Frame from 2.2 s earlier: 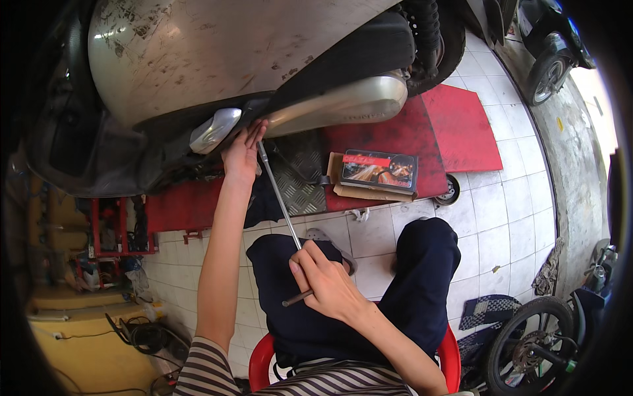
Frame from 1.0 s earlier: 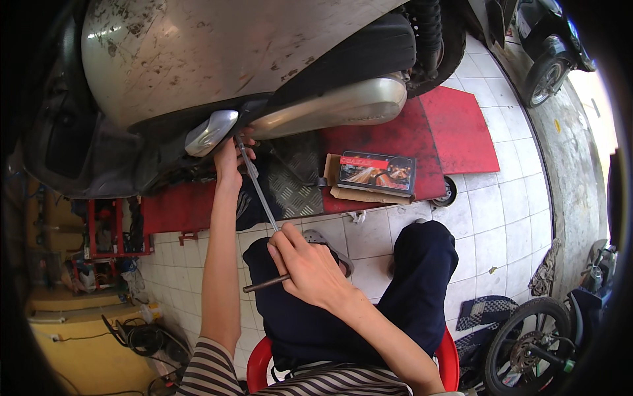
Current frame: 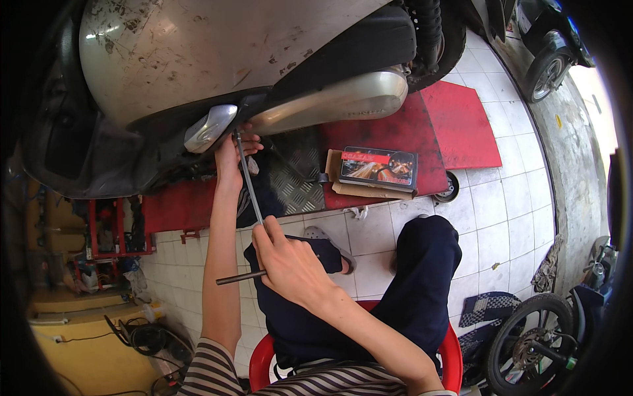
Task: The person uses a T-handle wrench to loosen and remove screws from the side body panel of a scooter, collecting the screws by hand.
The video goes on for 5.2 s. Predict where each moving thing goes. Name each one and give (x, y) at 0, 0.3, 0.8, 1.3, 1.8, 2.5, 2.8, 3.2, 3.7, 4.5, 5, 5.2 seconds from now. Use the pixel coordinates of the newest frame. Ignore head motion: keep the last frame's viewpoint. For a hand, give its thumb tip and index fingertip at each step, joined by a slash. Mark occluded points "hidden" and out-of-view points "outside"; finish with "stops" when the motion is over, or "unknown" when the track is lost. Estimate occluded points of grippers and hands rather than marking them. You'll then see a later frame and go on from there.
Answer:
metal T-handle wrench: (256, 208) (254, 210) (250, 206) (245, 202) (239, 192) (246, 201) (223, 208) (229, 209) (259, 188) (240, 201) (237, 199) (228, 202)
left hand: (231, 125)/(248, 127) (230, 124)/(245, 127) (229, 122)/(245, 126) (225, 167)/(250, 165) (257, 255)/(263, 242) (247, 251)/(252, 242) (242, 244)/(241, 238) (266, 243)/(245, 238) (266, 242)/(263, 234) (265, 249)/(250, 227) (249, 247)/(241, 236) (236, 249)/(229, 234)
right hand: (266, 257)/(265, 241) (264, 260)/(265, 245) (260, 259)/(260, 244) (249, 256)/(251, 237) (236, 217)/(244, 222) (279, 212)/(264, 201) (335, 226)/(332, 210) (263, 226)/(273, 225) (302, 229)/(300, 231) (293, 246)/(287, 238) (266, 251)/(261, 236) (285, 246)/(274, 231)

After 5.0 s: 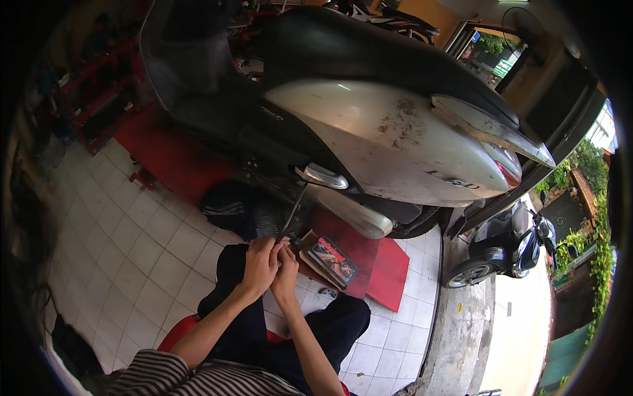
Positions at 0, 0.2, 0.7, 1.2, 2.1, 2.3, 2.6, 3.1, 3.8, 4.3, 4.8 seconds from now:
metal T-handle wrench: (291, 216) (291, 214) (305, 220) (291, 216) (291, 217) (291, 218) (294, 221) (295, 217) stops
left hand: (280, 246)/(281, 236) (270, 240)/(278, 229) (292, 231)/(270, 202) (274, 241)/(280, 234) (277, 245)/(267, 220) (275, 250)/(284, 241) (278, 256)/(293, 247) (287, 250)/(279, 229) (291, 238)/(261, 201) (282, 249)/(295, 238) (290, 251)/(292, 239)
right hand: (269, 255)/(273, 245) (296, 261)/(297, 249) (306, 259)/(308, 250) (279, 262)/(283, 250) (276, 254)/(280, 248) (273, 259)/(279, 246) (308, 260)/(312, 244) (283, 263)/(285, 252) (299, 265)/(301, 249) (305, 263)/(307, 249) (283, 267)/(283, 256)

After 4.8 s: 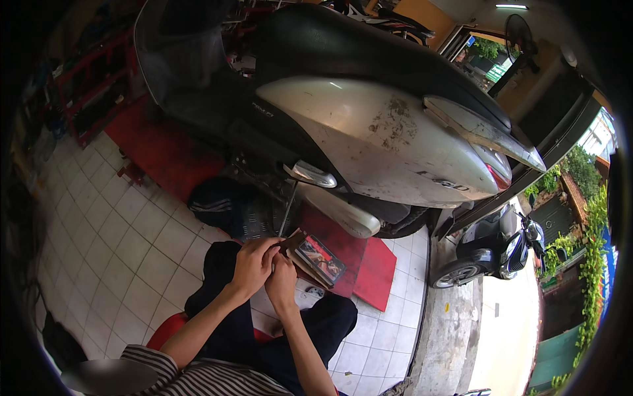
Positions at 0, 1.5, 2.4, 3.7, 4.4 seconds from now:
metal T-handle wrench: (287, 215) (287, 219) (286, 219) (282, 224) (278, 229)
left hand: (277, 249)/(279, 236) (286, 236)/(278, 241) (286, 231)/(281, 236) (281, 221)/(281, 229) (281, 221)/(281, 228)
right hand: (270, 265)/(269, 254) (314, 226)/(315, 235) (281, 211)/(286, 222) (288, 200)/(282, 203) (287, 201)/(283, 204)

